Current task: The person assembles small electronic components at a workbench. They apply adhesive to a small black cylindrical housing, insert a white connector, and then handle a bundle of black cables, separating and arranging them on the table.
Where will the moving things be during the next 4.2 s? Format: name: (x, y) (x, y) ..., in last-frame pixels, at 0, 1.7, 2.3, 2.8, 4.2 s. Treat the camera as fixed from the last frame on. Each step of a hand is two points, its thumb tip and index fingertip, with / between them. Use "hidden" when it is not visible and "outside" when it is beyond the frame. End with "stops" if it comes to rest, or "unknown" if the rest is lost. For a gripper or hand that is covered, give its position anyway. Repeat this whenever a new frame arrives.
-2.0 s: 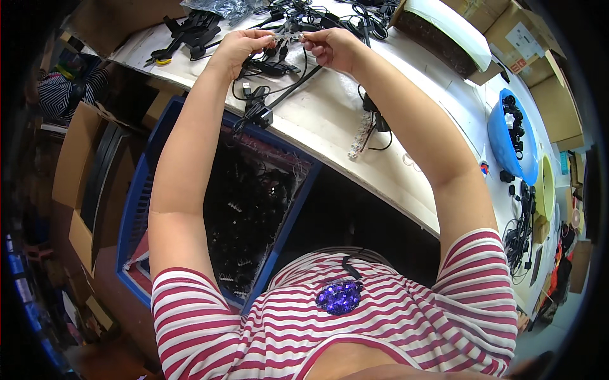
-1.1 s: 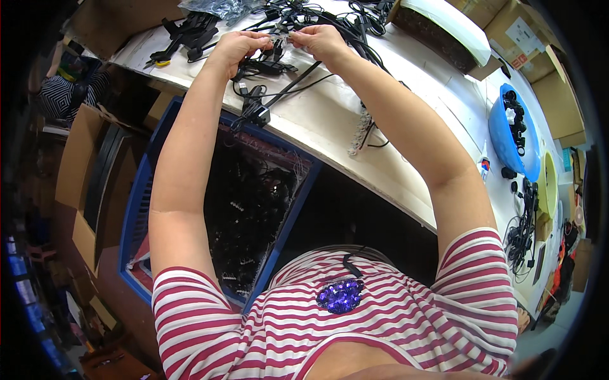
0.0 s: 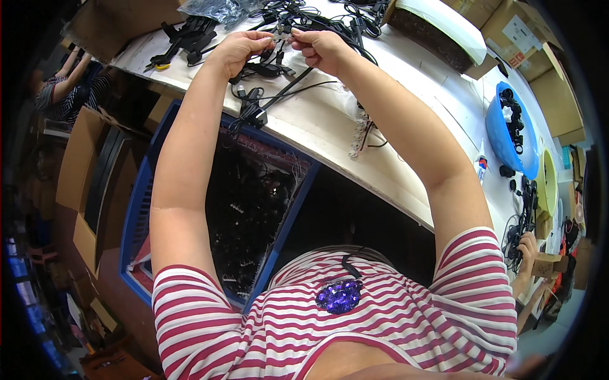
bundle of black gooseneck cables: (273, 66) hidden (268, 67) (259, 70) (323, 65)
short strip of white LED boards: (283, 37) hidden (271, 38) (261, 37) hidden
left hand: (270, 39)/(273, 38) (264, 39)/(269, 38) (261, 39)/(263, 38) (258, 41)/(259, 39) (362, 141)/(353, 124)
right hand: (293, 31)/(289, 40) (277, 38)/(275, 44) (278, 34)/(283, 43) (266, 36)/(270, 38) (379, 104)/(387, 92)

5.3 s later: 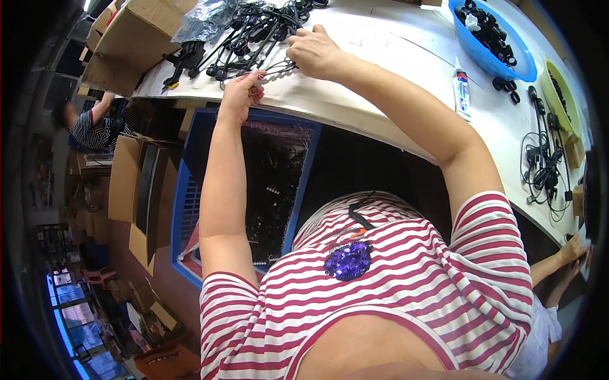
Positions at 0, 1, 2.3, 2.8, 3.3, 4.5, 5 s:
long strip of white LED boards: (274, 76) (260, 72) (282, 77) (282, 76) (284, 73) (282, 74) (280, 78)
left hand: (258, 71)/(264, 74) (250, 71)/(250, 68) (269, 74)/(277, 75) (265, 83)/(268, 84) (269, 78)/(270, 79) stops
right hand: (301, 60)/(300, 60) (283, 61)/(288, 44) (288, 69)/(295, 74) (293, 67)/(296, 70) (298, 65)/(301, 66) (290, 66)/(295, 68) (285, 71)/(292, 77)

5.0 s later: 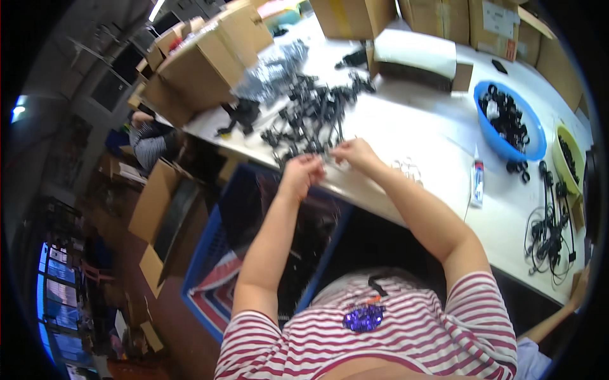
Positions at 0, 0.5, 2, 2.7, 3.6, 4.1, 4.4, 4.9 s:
long strip of white LED boards: (326, 157) (334, 152) (330, 156) (319, 161) (340, 149) (324, 164) (326, 159) hidden
left hand: (318, 158)/(319, 157) (324, 154)/(325, 154) (326, 155)/(325, 155) (314, 165)/(318, 163) (336, 154)/(338, 154) (323, 166)/(321, 166) (324, 163)/(320, 165) (300, 157)/(298, 169)
right hand: (332, 152)/(337, 158) (336, 147)/(340, 153) (333, 154)/(337, 153) (323, 160)/(329, 163) (348, 143)/(342, 147) (329, 164)/(334, 164) (329, 162)/(336, 163) (334, 149)/(344, 153)

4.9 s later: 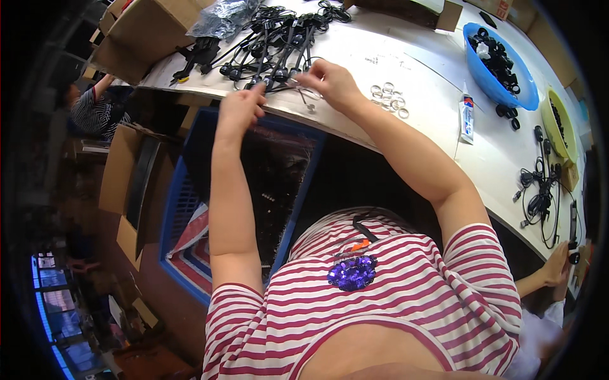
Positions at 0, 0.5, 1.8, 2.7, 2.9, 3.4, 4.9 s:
black gooseneck lamp with wire: (302, 52) (302, 52) (302, 52) (304, 46) (330, 51) (362, 15) (295, 150)
bundle of black gooseneck cables: (271, 47) (270, 52) (274, 45) (261, 50) (261, 50) (265, 46) (261, 57)
left hand: (263, 86)/(262, 101) (229, 55)/(230, 49) (305, 56)/(295, 55) (291, 45)/(300, 49) (315, 57)/(325, 64) (298, 53)/(294, 44) (294, 182)/(309, 179)
right hand: (302, 73)/(314, 79) (308, 76)/(316, 77) (316, 97)/(319, 98) (343, 54)/(340, 67) (333, 34)/(330, 41) outside/(346, 1) (314, 186)/(299, 170)

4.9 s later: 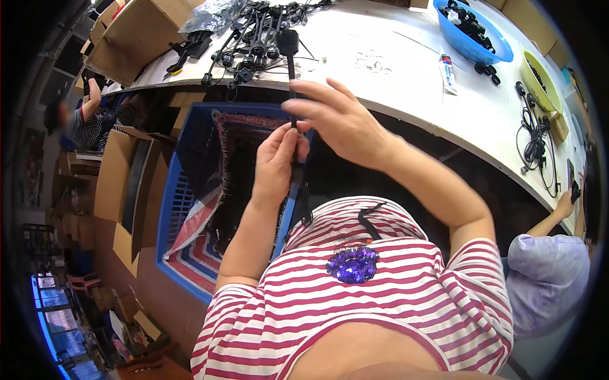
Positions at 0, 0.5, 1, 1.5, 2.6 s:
black gooseneck lamp with wire: (292, 100) (330, 166) (324, 159) (332, 158) (325, 141)
left hand: (293, 129)/(307, 129) (281, 111)/(316, 91) (260, 117)/(284, 113) (276, 123)/(293, 118) (264, 126)/(274, 104)
right hand: (314, 126)/(298, 108) (362, 193)/(365, 186) (345, 195)/(350, 190) (352, 195)/(358, 192) (366, 181)/(362, 177)

